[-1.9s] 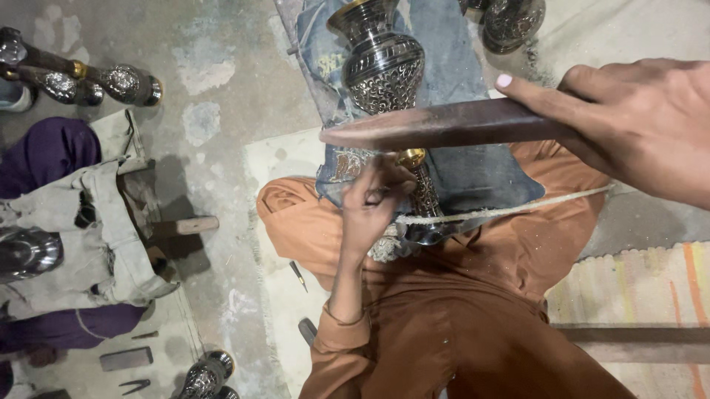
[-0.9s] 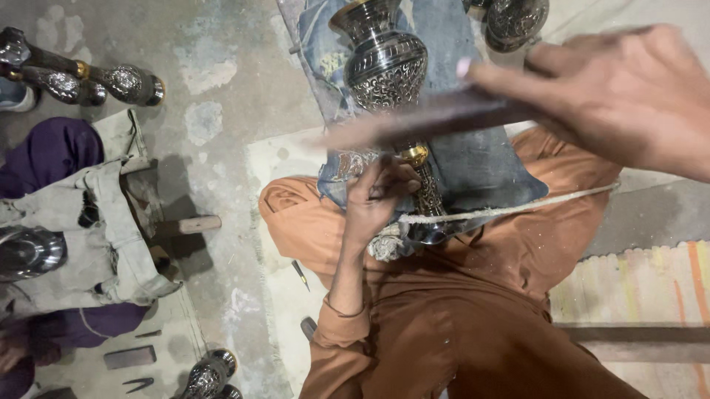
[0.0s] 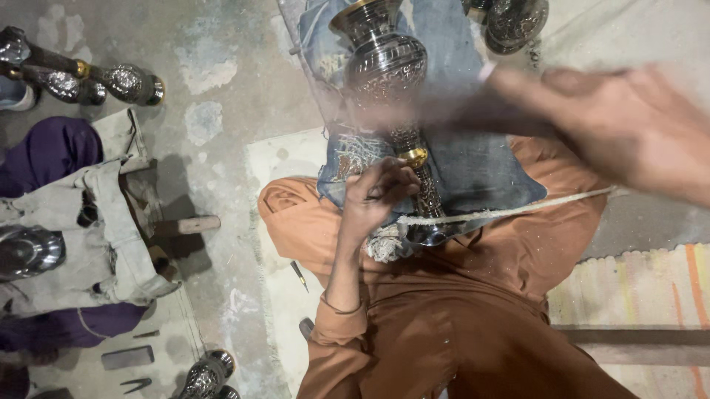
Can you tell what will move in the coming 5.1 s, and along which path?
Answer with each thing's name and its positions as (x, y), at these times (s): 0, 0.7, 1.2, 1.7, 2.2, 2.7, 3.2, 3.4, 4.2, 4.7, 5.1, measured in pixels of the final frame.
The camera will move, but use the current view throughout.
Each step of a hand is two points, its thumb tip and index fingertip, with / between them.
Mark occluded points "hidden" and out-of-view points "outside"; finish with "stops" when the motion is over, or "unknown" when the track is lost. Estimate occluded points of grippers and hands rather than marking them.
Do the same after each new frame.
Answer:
long dark wooden mallet stick: (477, 109) (451, 99) (468, 128) (456, 50) (474, 113) (457, 111) (476, 119) (471, 128) (477, 138) (481, 123) (468, 129)
right hand: (534, 128)/(495, 80) (546, 147)/(529, 80) (547, 136)/(508, 83) (538, 110)/(481, 69) (568, 105)/(507, 62) (536, 119)/(485, 76) (549, 119)/(502, 66) (559, 116)/(504, 78) (559, 135)/(519, 87) (572, 128)/(540, 66) (548, 130)/(511, 82)

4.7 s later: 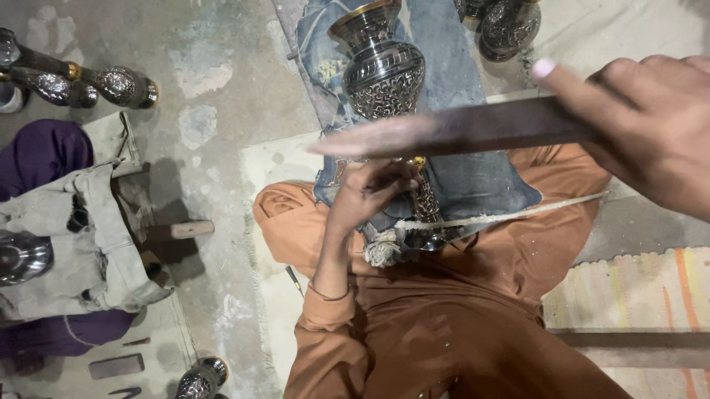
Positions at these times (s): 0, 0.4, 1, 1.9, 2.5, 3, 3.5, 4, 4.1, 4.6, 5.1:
long dark wooden mallet stick: (477, 129) (463, 134) (462, 122) (462, 122) (465, 103) (458, 125) (462, 112) (445, 68) (457, 120) (459, 112) (500, 103)
small metal engraving chisel: (378, 186) (377, 188) (382, 193) (382, 194) (380, 197) (380, 196) (380, 195) (379, 195) (380, 196) (380, 196) (361, 243)
left hand: (409, 182)/(413, 169) (407, 184)/(408, 167) (409, 187)/(403, 149) (402, 186)/(393, 148) (401, 183)/(389, 153) (398, 183)/(389, 150) (395, 184)/(390, 147) (402, 182)/(393, 146) (403, 182)/(395, 149) (401, 183)/(392, 145) (381, 227)/(369, 217)
right hand: (566, 134)/(534, 73) (542, 136)/(505, 88) (544, 139)/(517, 83) (536, 144)/(507, 90) (523, 109)/(488, 57) (529, 127)/(488, 65) (509, 137)/(476, 71) (535, 127)/(489, 73) (534, 129)/(491, 75) (520, 131)/(484, 72) (551, 171)/(557, 91)

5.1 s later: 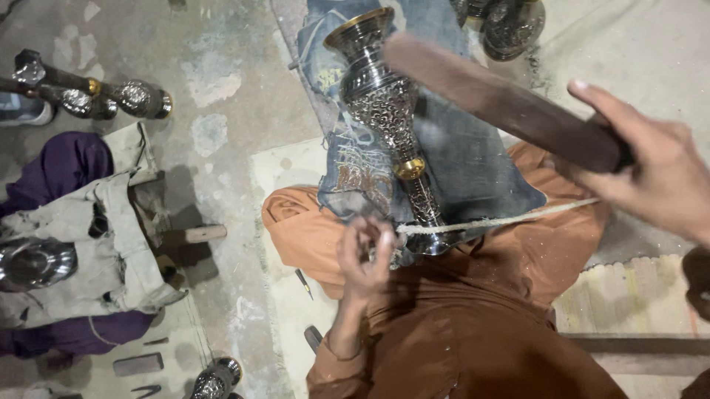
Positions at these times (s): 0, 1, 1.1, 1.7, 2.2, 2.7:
long dark wooden mallet stick: (505, 103) (505, 137) (494, 144) (465, 155) (485, 164) (487, 161)
small metal engraving chisel: (367, 246) (373, 249) (373, 250) (389, 229) (394, 240) (387, 238)
left hand: (387, 230)/(375, 221) (412, 253)/(421, 232) (404, 236)/(403, 217) (410, 213)/(396, 202) (410, 220)/(400, 218) (403, 219)/(386, 208)
right hand: (560, 171)/(564, 90) (529, 212)/(535, 164) (528, 216)/(530, 168) (547, 196)/(525, 134) (570, 154)/(505, 134) (561, 152)/(486, 140)

